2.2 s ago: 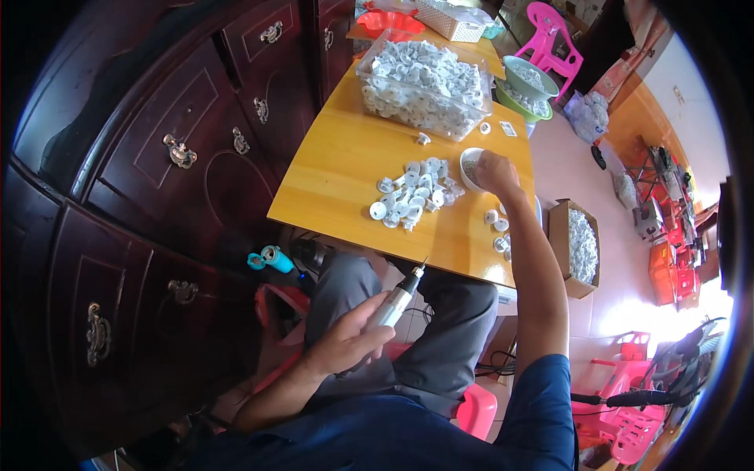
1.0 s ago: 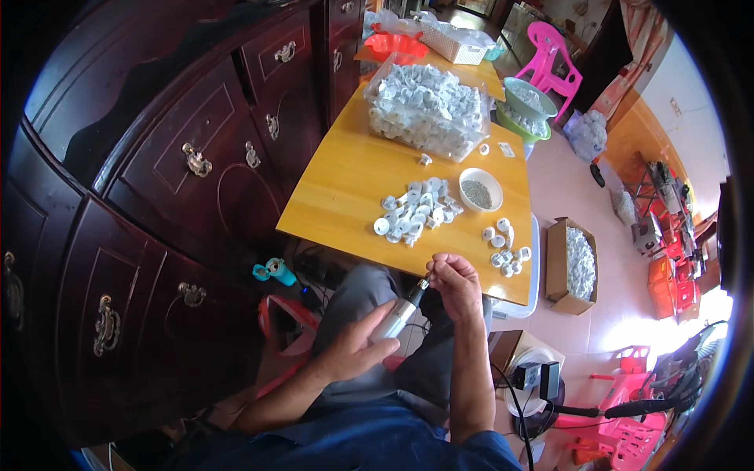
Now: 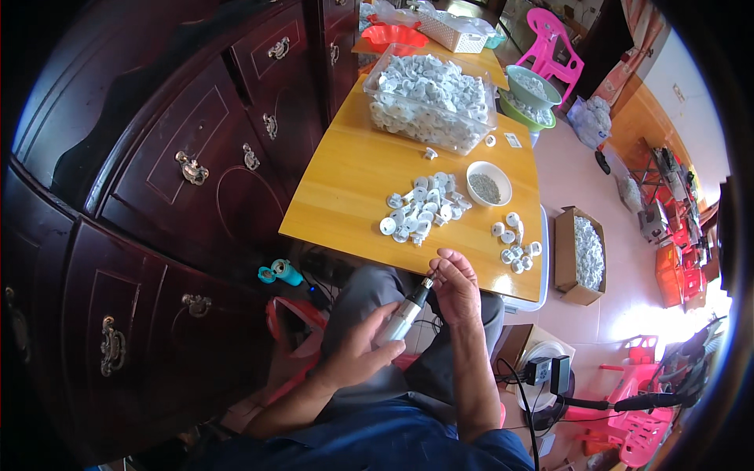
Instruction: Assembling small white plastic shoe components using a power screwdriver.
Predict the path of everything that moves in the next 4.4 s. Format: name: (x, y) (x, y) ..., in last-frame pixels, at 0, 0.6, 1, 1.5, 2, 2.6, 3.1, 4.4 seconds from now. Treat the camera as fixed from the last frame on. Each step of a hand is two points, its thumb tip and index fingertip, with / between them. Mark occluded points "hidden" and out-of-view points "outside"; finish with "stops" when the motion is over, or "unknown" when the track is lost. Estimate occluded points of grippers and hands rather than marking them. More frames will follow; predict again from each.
silver power screwdriver: (401, 321) (398, 322) (396, 319) (390, 310) (390, 310) (396, 315) (397, 307) (405, 305)
white plastic shoe component: hidden (420, 237) (420, 237) (423, 235) (429, 243) (446, 254) stops
left hand: (402, 344)/(401, 304) (401, 344)/(399, 303) (401, 342)/(397, 299) (395, 334)/(386, 292) (396, 334)/(388, 294) (400, 340)/(396, 302) (401, 331)/(398, 297) (409, 326)/(404, 293)
right hand: (444, 262)/(441, 250) (445, 261)/(437, 261) (440, 257)/(426, 253) (427, 231)/(430, 236) (426, 243)/(425, 242) (444, 250)/(439, 241) (440, 253)/(435, 247) (436, 256)/(433, 247)

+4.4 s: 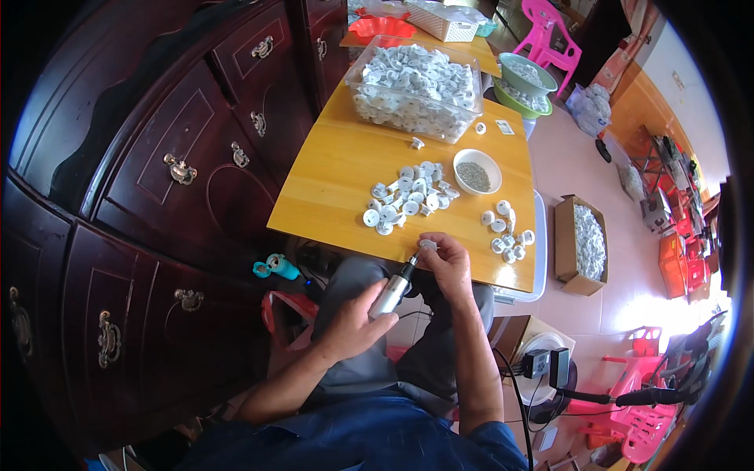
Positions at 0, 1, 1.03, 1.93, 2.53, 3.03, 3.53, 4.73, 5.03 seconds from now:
silver power screwdriver: (390, 297) (386, 298) (386, 297) (382, 291) (372, 285) (372, 284) (374, 285) (388, 297) (390, 299)
white plastic shoe component: (417, 142) (417, 142) (417, 142) (417, 142) (418, 150) (437, 169) stops
left hand: (394, 318)/(390, 284) (390, 314)/(393, 286) (389, 314)/(394, 286) (384, 312)/(386, 279) (376, 306)/(378, 277) (377, 305)/(378, 273) (378, 306)/(380, 276) (392, 319)/(394, 285) (393, 322)/(395, 287)
right hand: (423, 246)/(421, 237) (418, 251)/(417, 242) (418, 251)/(417, 242) (472, 198)/(472, 187) (421, 157)/(419, 156) (474, 149)/(471, 149) (467, 179)/(466, 174) (435, 241)/(434, 239) (435, 245)/(435, 243)

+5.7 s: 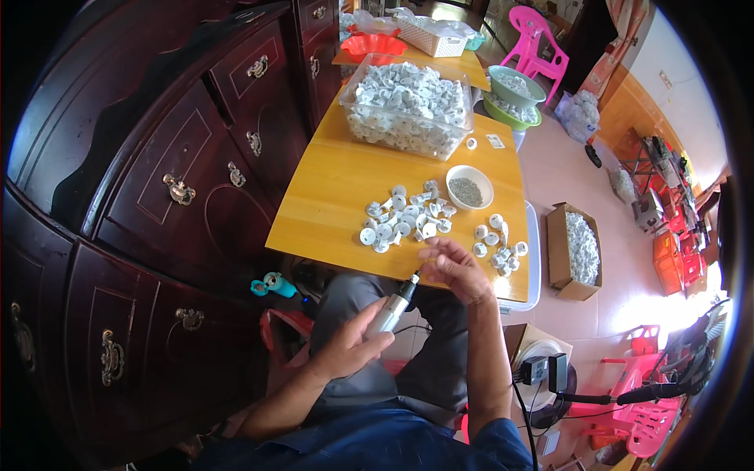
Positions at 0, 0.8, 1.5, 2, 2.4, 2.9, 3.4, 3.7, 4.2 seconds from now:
white plastic shoe component: (428, 231) (453, 239) (427, 263) (422, 263) (421, 263) (422, 267) (424, 269) (481, 252) hidden
right hand: (438, 257)/(432, 244) (451, 243)/(454, 236) (422, 262)/(418, 254) (418, 263)/(417, 252) (417, 265)/(415, 255) (418, 268)/(416, 261) (418, 269)/(418, 261) (471, 265)/(467, 256) (489, 203)/(489, 198)

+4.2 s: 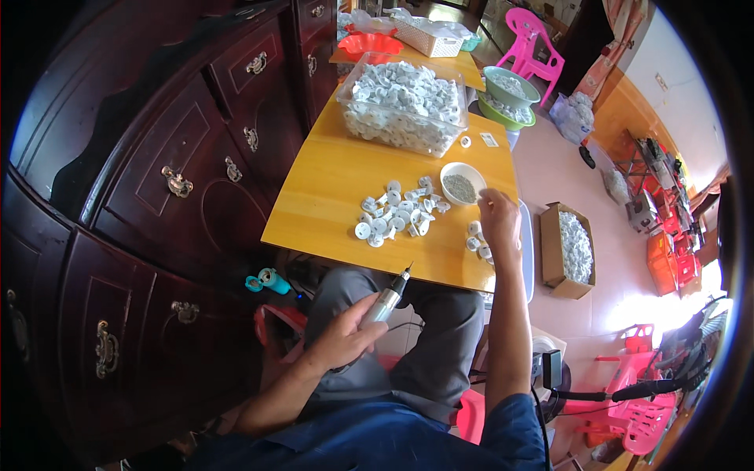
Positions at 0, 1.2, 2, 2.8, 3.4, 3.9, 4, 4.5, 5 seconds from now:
white plastic shoe component: hidden hidden (424, 227) (424, 227) (424, 227) (424, 226) (426, 230) (420, 253) (417, 256)
right hand: (485, 200)/(484, 195) (452, 204)/(450, 207) (428, 253)/(427, 251) (421, 251)/(421, 246) (435, 232)/(437, 224) (424, 236)/(426, 221) (425, 235)/(428, 222) (415, 254)/(415, 243) (412, 258)/(412, 245)

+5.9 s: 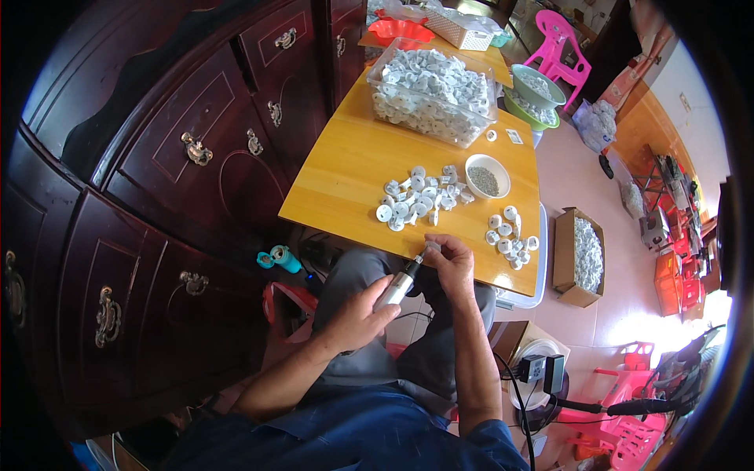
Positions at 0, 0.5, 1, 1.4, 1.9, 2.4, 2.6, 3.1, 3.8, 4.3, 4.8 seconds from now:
white plastic shoe component: (432, 247) (430, 250) (478, 246) hidden hidden hidden hidden hidden hidden hidden hidden
right hand: (426, 249)/(428, 237) (424, 250)/(423, 240) (475, 249)/(476, 236) (484, 229)/(493, 212) (533, 216)/(541, 206) (473, 187)/(473, 181) (474, 186)/(473, 183) (472, 184)/(473, 181) (478, 178)/(478, 177) (479, 180)/(477, 178) (484, 175)/(481, 175)

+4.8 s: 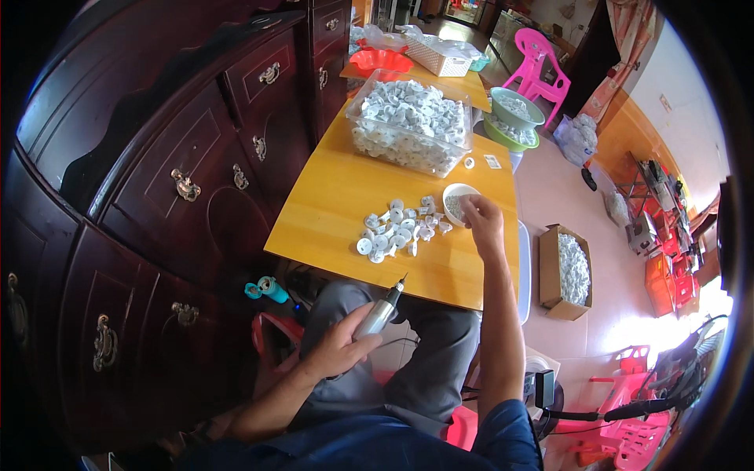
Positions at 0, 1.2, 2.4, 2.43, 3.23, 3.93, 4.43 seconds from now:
white plastic shoe component: (412, 248) (412, 248) (413, 254) (412, 255) (408, 269) stops
right hand: (462, 203)/(460, 203) (424, 273)/(425, 267) (408, 257)/(411, 245) (408, 258)/(411, 247) (405, 271)/(405, 260) (404, 274)/(406, 262) (403, 276)/(405, 266)

